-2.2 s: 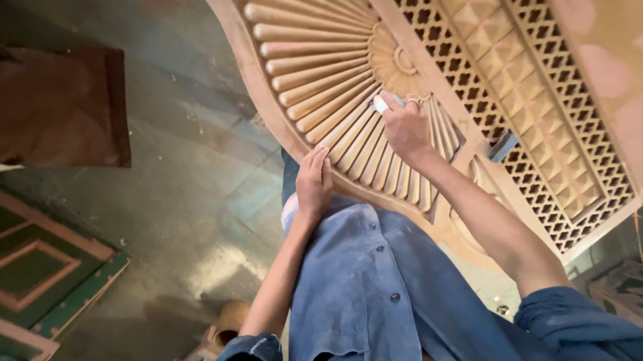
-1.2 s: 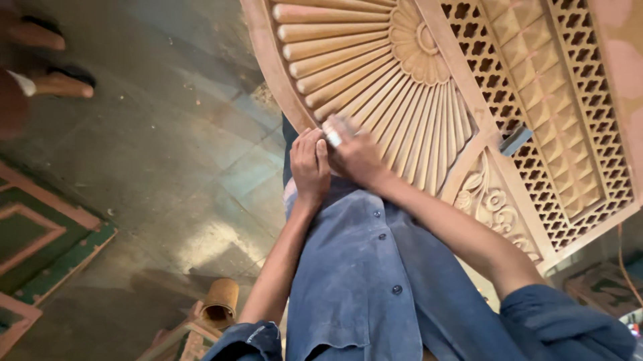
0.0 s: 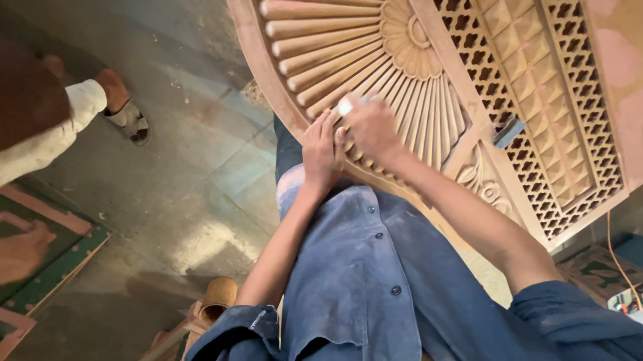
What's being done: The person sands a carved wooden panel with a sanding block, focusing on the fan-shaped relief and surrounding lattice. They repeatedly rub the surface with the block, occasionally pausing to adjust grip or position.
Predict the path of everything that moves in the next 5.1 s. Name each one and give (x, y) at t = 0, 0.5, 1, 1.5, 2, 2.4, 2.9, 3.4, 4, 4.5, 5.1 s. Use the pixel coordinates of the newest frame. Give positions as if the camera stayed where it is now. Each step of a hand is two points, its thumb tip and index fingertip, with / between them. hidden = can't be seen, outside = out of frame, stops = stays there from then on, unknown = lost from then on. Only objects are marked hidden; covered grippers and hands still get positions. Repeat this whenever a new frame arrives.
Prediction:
small gray sandpaper piece: (354, 103) (338, 121) (340, 126) (339, 123) (350, 128) (377, 121) (401, 115) (395, 124) (400, 111) (357, 64) (374, 41)
left hand: (341, 129)/(332, 114) (332, 126)/(322, 109) (324, 130)/(306, 108) (324, 129)/(305, 108) (345, 127)/(342, 117) outside outside unknown
right hand: (358, 115)/(352, 100) (332, 133)/(331, 113) (342, 139)/(336, 121) (344, 130)/(343, 115) (345, 135)/(343, 126) (385, 133)/(377, 114) (394, 127)/(403, 110) (389, 135)/(404, 117) (395, 117)/(398, 106) (382, 104)/(385, 93) (375, 104)/(382, 89)

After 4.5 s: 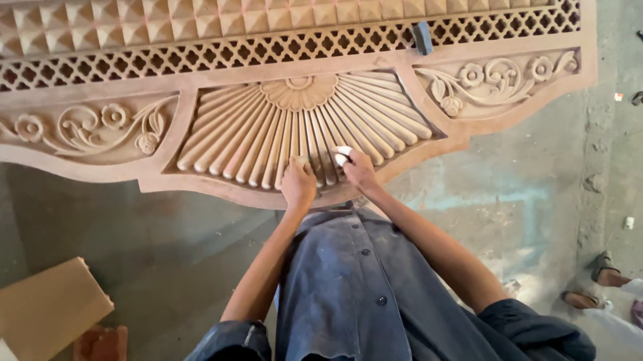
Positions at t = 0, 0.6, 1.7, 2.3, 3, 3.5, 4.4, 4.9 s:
small gray sandpaper piece: (300, 162) (294, 139) (283, 169) (285, 156) (270, 191) (275, 177) (287, 119) (265, 179)
left hand: (307, 162)/(298, 163) (300, 141)/(287, 132) (293, 171)/(286, 171) (294, 156)/(289, 158) (280, 194)/(275, 194) (286, 177)/(276, 170) (295, 125)/(289, 129) (276, 179)/(272, 183)
right hand: (340, 158)/(335, 150) (336, 166)/(328, 155) (329, 165)/(327, 155) (332, 165)/(330, 157) (334, 164)/(329, 156) (335, 163)/(331, 157) (341, 168)/(338, 156) (337, 166)/(337, 153)

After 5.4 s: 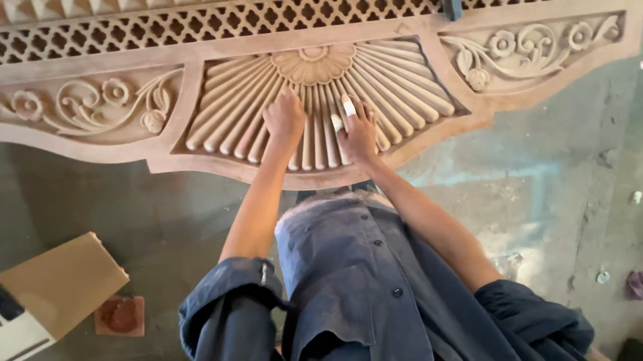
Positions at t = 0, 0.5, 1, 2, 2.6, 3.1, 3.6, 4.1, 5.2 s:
small gray sandpaper piece: (288, 91) (298, 79) (273, 161) (290, 77) (296, 90) (275, 142) (291, 107) (293, 124) hidden
left hand: (295, 101)/(290, 101) (301, 88)/(300, 88) (282, 163)/(275, 166) (297, 95)/(294, 94) (295, 103)/(293, 101) (280, 146)/(279, 146) (298, 117)/(294, 114) (305, 133)/(300, 131) (355, 68)/(347, 73)
right hand: (344, 128)/(345, 101) (337, 131)/(344, 100) (334, 125)/(344, 99) (339, 129)/(347, 99) (339, 132)/(346, 100) (338, 127)/(346, 100) (346, 132)/(352, 98) (361, 116)/(370, 97) (481, 129)/(497, 105)

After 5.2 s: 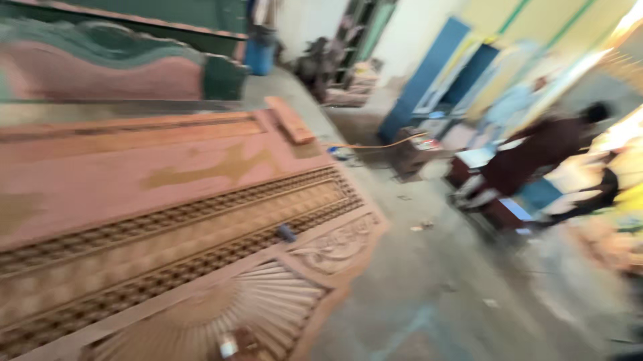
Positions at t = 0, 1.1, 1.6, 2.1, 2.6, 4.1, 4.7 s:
left hand: (228, 346)/(223, 354) outside outside outside outside outside outside
right hand: (337, 341)/(335, 319) outside/(247, 356) unknown

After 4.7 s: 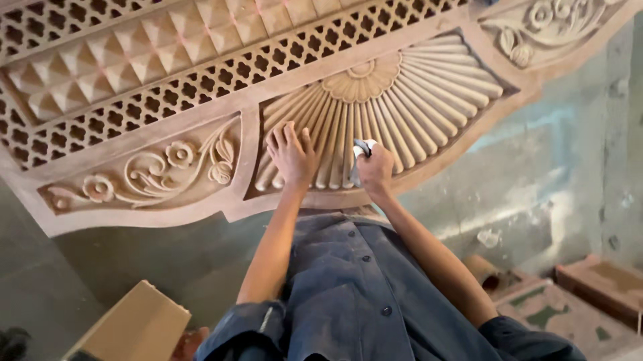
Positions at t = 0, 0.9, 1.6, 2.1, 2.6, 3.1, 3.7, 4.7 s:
small gray sandpaper piece: (360, 155) (361, 145) (366, 121) (360, 131) (363, 123) (365, 102) stops
left hand: (306, 132)/(292, 124) (322, 122)/(305, 112) (336, 125)/(320, 109) (337, 127)/(321, 113) (336, 129)/(321, 114) stops
right hand: (359, 148)/(363, 146) (357, 147)/(361, 145) (362, 127)/(366, 124) (359, 137)/(362, 134) (359, 135)/(361, 132) (361, 119)/(363, 117) (361, 120)/(365, 115) (362, 123)/(366, 121)

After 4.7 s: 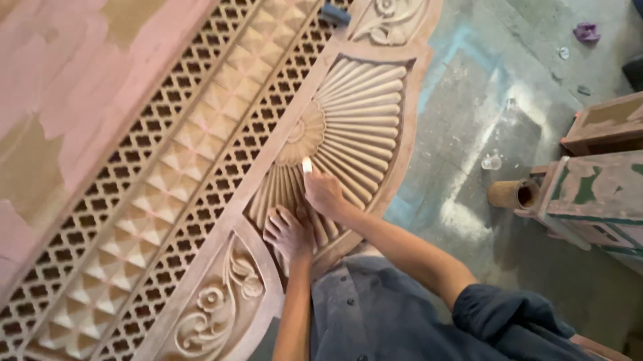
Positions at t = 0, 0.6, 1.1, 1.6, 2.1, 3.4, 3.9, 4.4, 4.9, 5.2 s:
small gray sandpaper piece: (305, 170) (313, 176) (338, 197) (324, 183) (323, 172) (357, 219) (367, 238) (371, 238) (375, 247) (374, 236)
left hand: (302, 208)/(281, 205) (303, 208)/(285, 206) (305, 208)/(286, 206) (307, 209)/(288, 204) (309, 207)/(290, 203) (309, 208)/(290, 205) (309, 210)/(290, 206) (309, 210)/(289, 206) (309, 209)/(289, 204) (316, 211)/(294, 205)
right hand: (315, 186)/(317, 183) (317, 193)/(320, 190) (338, 200)/(345, 200) (320, 172)/(328, 173) (321, 172)/(328, 173) (342, 206)/(348, 201) (348, 220)/(356, 216) (356, 226)/(361, 220) (351, 224)/(356, 221) (365, 226)/(363, 223)

